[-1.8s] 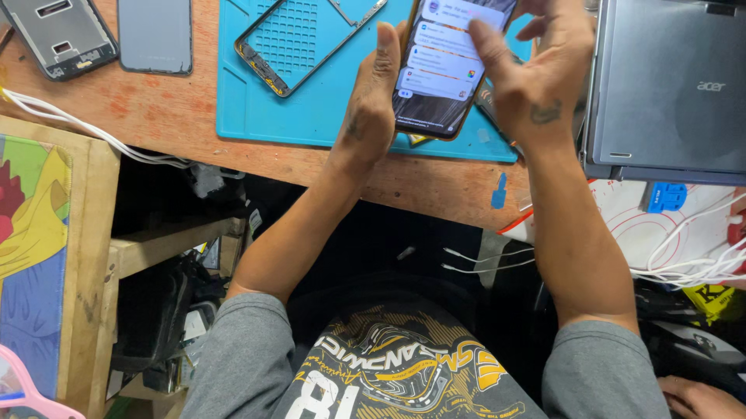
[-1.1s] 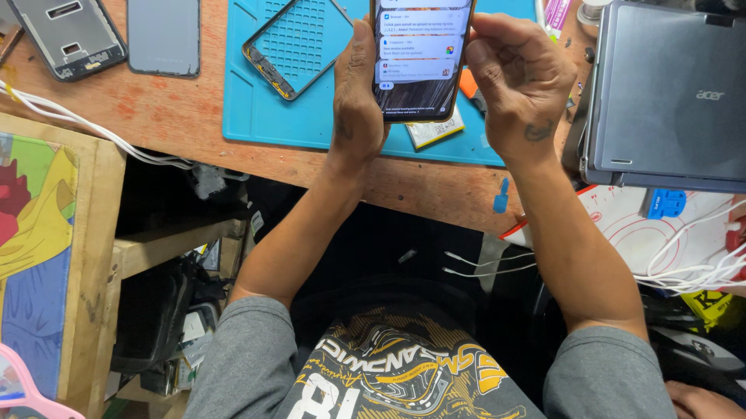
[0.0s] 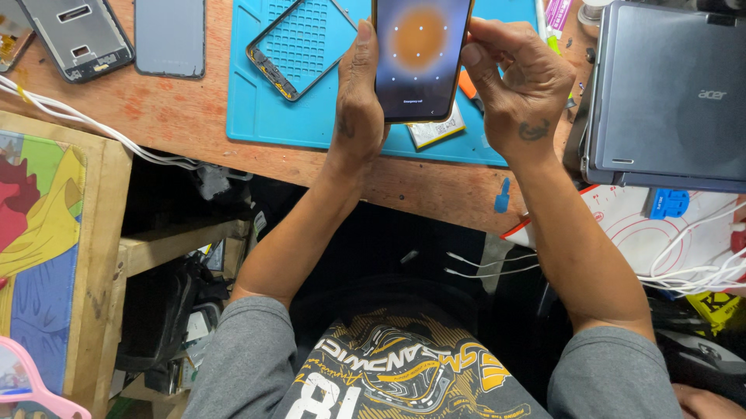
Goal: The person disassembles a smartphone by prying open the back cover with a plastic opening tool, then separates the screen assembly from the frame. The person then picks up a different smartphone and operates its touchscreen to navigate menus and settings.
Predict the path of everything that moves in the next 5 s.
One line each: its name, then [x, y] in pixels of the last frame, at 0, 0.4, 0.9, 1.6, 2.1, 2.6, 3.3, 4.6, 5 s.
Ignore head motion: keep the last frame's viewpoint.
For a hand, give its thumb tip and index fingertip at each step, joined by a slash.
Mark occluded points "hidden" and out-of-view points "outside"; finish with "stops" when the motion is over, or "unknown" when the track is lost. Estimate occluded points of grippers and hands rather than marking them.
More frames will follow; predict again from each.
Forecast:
vivo smartphone with yellow edges: [421, 47] [422, 48] [415, 45] [414, 45] [415, 46] [417, 47] [412, 45] [398, 49] [401, 49]
left hand: [359, 36]/[399, 20] [359, 36]/[401, 24] [355, 32]/[402, 23] [352, 34]/[401, 16] [354, 38]/[405, 30] [357, 39]/[407, 33] [351, 41]/[392, 10] [328, 51]/[358, 16] [331, 50]/[363, 18]
right hand: [464, 54]/[473, 26] [463, 54]/[472, 29] [441, 68]/[469, 21] [429, 97]/outside [406, 100]/outside [412, 100]/outside [427, 87]/outside [440, 99]/[425, 86] [428, 98]/[420, 53]

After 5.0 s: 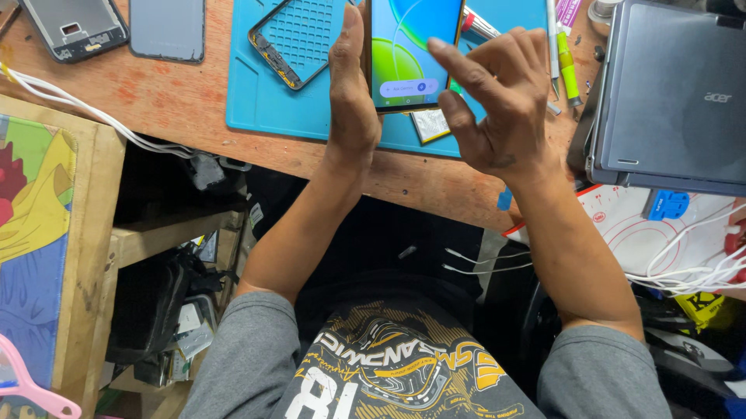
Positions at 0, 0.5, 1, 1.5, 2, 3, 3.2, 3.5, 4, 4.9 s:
vivo smartphone with yellow edges: [414, 38] [412, 39] [412, 39] [428, 41] [445, 46] [383, 74] stops
left hand: [341, 36]/[374, 3] [338, 39]/[365, 1] [342, 38]/outside [363, 29]/outside [383, 32]/[422, 20] [284, 31]/[385, 21] [285, 35]/[383, 22] [283, 35]/[384, 24] [286, 29]/[382, 9] [286, 35]/[386, 32]
right hand: [443, 92]/[438, 43] [427, 96]/outside [438, 89]/[499, 4] [476, 49]/[487, 8] [417, 118]/[468, 23] [382, 161]/[425, 65] [382, 162]/[422, 64] [384, 164]/[422, 66] [381, 155]/[433, 60] [384, 163]/[423, 65]

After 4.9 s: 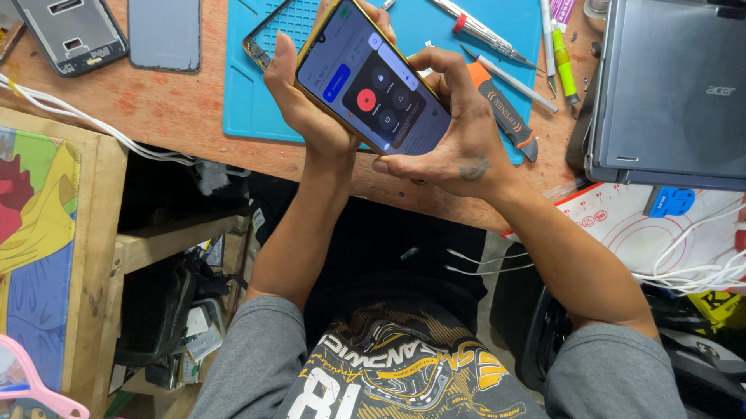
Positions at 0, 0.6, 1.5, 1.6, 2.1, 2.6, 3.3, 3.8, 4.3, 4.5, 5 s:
vivo smartphone with yellow edges: [372, 80] [370, 65] [366, 66] [366, 66] [367, 67] [369, 66] [361, 63] [359, 64] [359, 65] [363, 67] [385, 76]
left hand: [273, 45]/[371, 38] [276, 28]/[389, 25] [275, 25]/[372, 0] [275, 25]/[371, 0] [277, 26]/[374, 0] [279, 25]/[375, 7] [266, 25]/[375, 17] [268, 24]/[362, 3] [269, 23]/[365, 4] [271, 21]/[376, 15] [303, 26]/[408, 25]
right hand: [377, 166]/[410, 68] [379, 137]/[441, 22] [383, 139]/[396, 65] [383, 138]/[394, 69] [380, 146]/[388, 75] [383, 145]/[393, 77] [374, 132]/[415, 47] [367, 148]/[382, 68] [370, 150]/[381, 72] [369, 144]/[383, 71] [404, 99]/[435, 40]

